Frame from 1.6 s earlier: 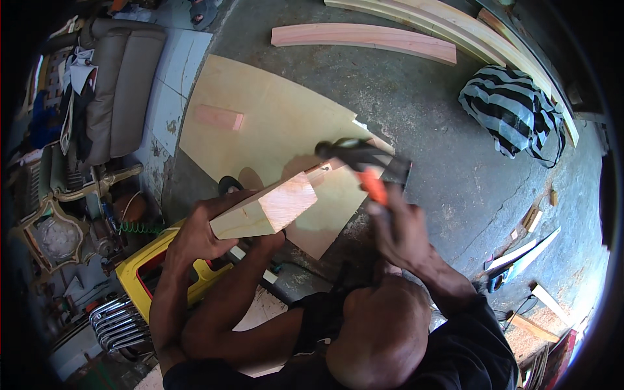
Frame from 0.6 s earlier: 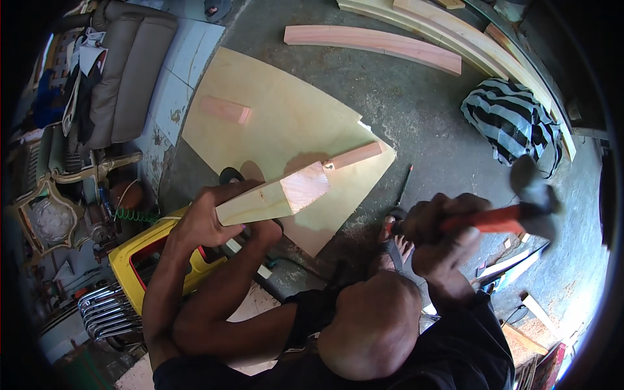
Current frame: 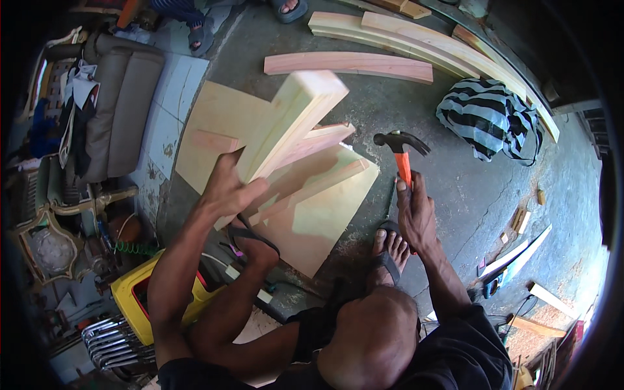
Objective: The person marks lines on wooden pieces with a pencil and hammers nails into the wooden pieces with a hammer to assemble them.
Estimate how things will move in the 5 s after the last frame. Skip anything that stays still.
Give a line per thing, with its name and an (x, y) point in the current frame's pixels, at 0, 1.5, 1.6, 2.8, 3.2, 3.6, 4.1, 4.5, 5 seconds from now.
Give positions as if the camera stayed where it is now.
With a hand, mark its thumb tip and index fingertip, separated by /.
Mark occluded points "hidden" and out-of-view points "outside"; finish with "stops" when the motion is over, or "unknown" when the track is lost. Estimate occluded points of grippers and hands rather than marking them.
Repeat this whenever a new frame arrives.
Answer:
claw hammer with orange handle: (402, 161) (421, 150) (400, 163) (380, 186) (376, 188) (377, 189) (377, 190) (371, 192) (348, 195)
T-shaped wooden leg with crosspiece: (276, 136) (254, 131) (236, 164) (253, 222) (262, 221) (254, 223) (253, 226) (259, 229) (260, 226)
left hand: (262, 183)/(268, 162) (241, 181)/(251, 155) (223, 208)/(233, 182) (227, 252)/(237, 218) (230, 253)/(242, 214) (228, 254)/(240, 213) (227, 256)/(240, 215) (231, 253)/(243, 215) (234, 252)/(245, 213)
right hand: (400, 185)/(404, 176) (413, 174)/(417, 169) (398, 186)/(404, 179) (379, 215)/(387, 202) (376, 216)/(384, 204) (377, 218)/(384, 204) (376, 219)/(384, 206) (371, 221)/(378, 207) (353, 223)/(359, 206)

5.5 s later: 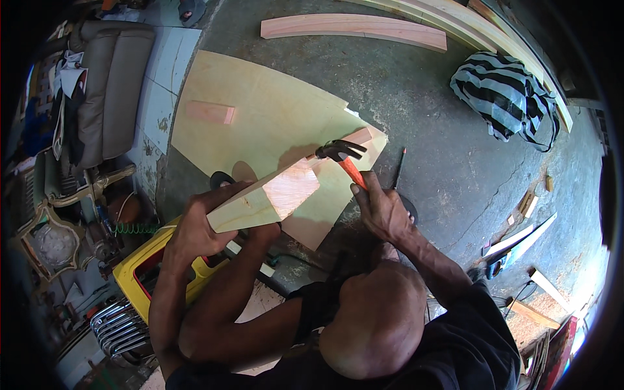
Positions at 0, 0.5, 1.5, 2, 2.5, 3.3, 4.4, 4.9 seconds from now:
claw hammer with orange handle: (348, 166) (358, 170) (393, 160) (391, 146) (423, 114) (450, 45) (404, 66) (408, 67)
T-shaped wooden leg with crosspiece: (263, 199) (268, 204) (267, 203) (260, 192) (301, 55) (327, 60) (230, 107) (241, 112)
long tapered wooden leg: (359, 138) (359, 138) (359, 138) (359, 138) (359, 138) (359, 138) (321, 133) (324, 132)
left hand: (232, 227)/(245, 186) (245, 225)/(252, 188) (238, 233)/(250, 194) (231, 228)/(243, 193) (304, 87)/(304, 74) (321, 92)/(318, 75) (222, 149)/(232, 125) (233, 157)/(237, 136)
right hand: (355, 192)/(361, 176) (366, 196)/(373, 191) (385, 183)/(386, 184) (387, 176)/(393, 170) (420, 139)/(422, 141) (442, 85)/(450, 92) (390, 107)/(399, 86) (391, 107)/(398, 87)

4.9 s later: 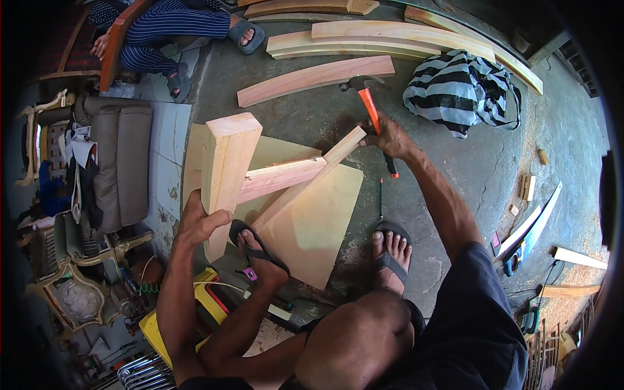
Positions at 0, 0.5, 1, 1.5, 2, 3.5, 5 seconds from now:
claw hammer with orange handle: (368, 100) (368, 99) (368, 100) (348, 159) (372, 172) (361, 160) (361, 163)
T-shaped wooden leg with crosspiece: (227, 178) (231, 181) (248, 184) (264, 187) (274, 187) (206, 196) (223, 199)
left hand: (226, 215)/(228, 198) (227, 217)/(230, 199) (236, 222)/(239, 198) (242, 224)/(249, 202) (249, 226)/(256, 194) (214, 228)/(220, 204) (228, 228)/(230, 207)
right hand: (361, 143)/(365, 121) (362, 144)/(365, 121) (364, 143)/(368, 122) (361, 189)/(364, 174) (371, 197)/(375, 183) (372, 186)/(376, 177) (372, 190)/(378, 181)

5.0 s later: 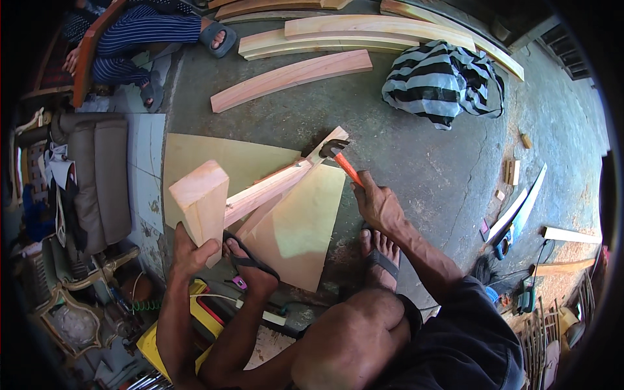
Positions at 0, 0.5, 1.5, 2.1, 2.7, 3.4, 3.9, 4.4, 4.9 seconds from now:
claw hammer with orange handle: (343, 162) (341, 162) (340, 166) (322, 182) (353, 152) (338, 156) stops
T-shaped wooden leg with crosspiece: (205, 212) (201, 222) (214, 211) (238, 212) (211, 194) (176, 144) (177, 171) (180, 166) (181, 173)
left hand: (213, 242)/(212, 219) (210, 248)/(210, 215) (216, 243)/(217, 226) (226, 244)/(231, 218) (205, 237)/(209, 211) (185, 198)/(192, 177) (179, 196)/(193, 182) (180, 194)/(193, 174) (186, 204)/(195, 180)
right hand: (356, 188)/(362, 179) (356, 190)/(361, 181) (342, 201)/(349, 180) (342, 209)/(344, 193) (366, 181)/(371, 172) (352, 180)/(358, 173) stops

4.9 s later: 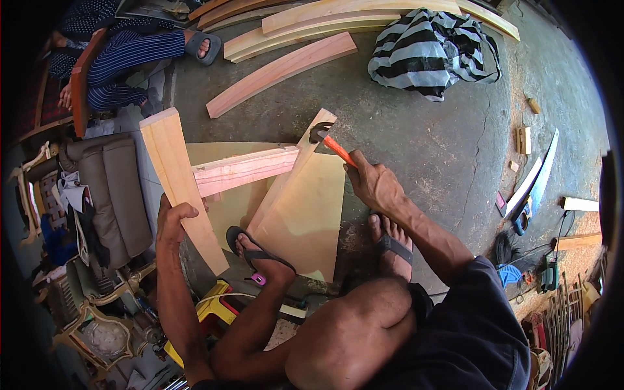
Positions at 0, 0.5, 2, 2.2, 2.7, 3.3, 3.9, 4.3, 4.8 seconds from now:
claw hammer with orange handle: (333, 145) (334, 145) (304, 158) (339, 122) (308, 119) (284, 149) (298, 120) (278, 126) (288, 144)
T-shaped wooden leg with crosspiece: (182, 182) (184, 182) (219, 190) (217, 185) (235, 189) (204, 211) (193, 216) (168, 169) (207, 175)
left hand: (189, 211)/(197, 187) (191, 214)/(197, 187) (218, 227)/(218, 211) (218, 235)/(220, 217) (227, 237)/(230, 217) (209, 239)/(216, 213) (204, 237)/(208, 219) (174, 217)/(182, 196) (203, 228)/(208, 206)
right hand: (351, 169)/(356, 162) (351, 168)/(356, 160) (331, 172)/(330, 157) (326, 169)/(328, 150) (317, 160)/(320, 137) (302, 171)/(301, 156) (309, 156)/(303, 124) (298, 153)/(293, 141) (306, 163)/(302, 148)

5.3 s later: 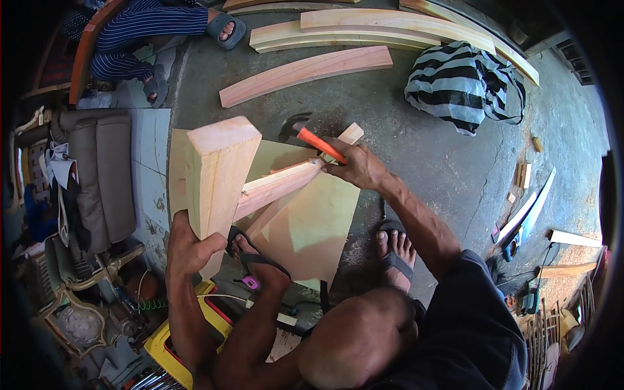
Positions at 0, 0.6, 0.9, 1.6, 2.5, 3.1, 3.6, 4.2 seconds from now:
claw hammer with orange handle: (312, 138) (369, 157) (354, 156) (364, 164) (366, 165) (352, 165) (339, 173) (363, 166)
T-shaped wooden leg with crosspiece: (219, 187) (212, 213) (215, 216) (211, 217) (208, 208) (205, 211) (221, 211) (265, 200)
left hand: (218, 244)/(221, 210) (219, 257)/(218, 223) (221, 260)/(220, 226) (221, 255)/(220, 229) (216, 251)/(216, 218) (215, 253)/(216, 221) (225, 258)/(227, 222) (238, 243)/(241, 217)
right hand: (328, 168)/(325, 142) (370, 191)/(376, 164) (363, 195)/(366, 171) (373, 193)/(377, 175) (375, 196)/(379, 179) (363, 197)/(367, 175) (356, 202)/(360, 176) (368, 201)/(374, 180)

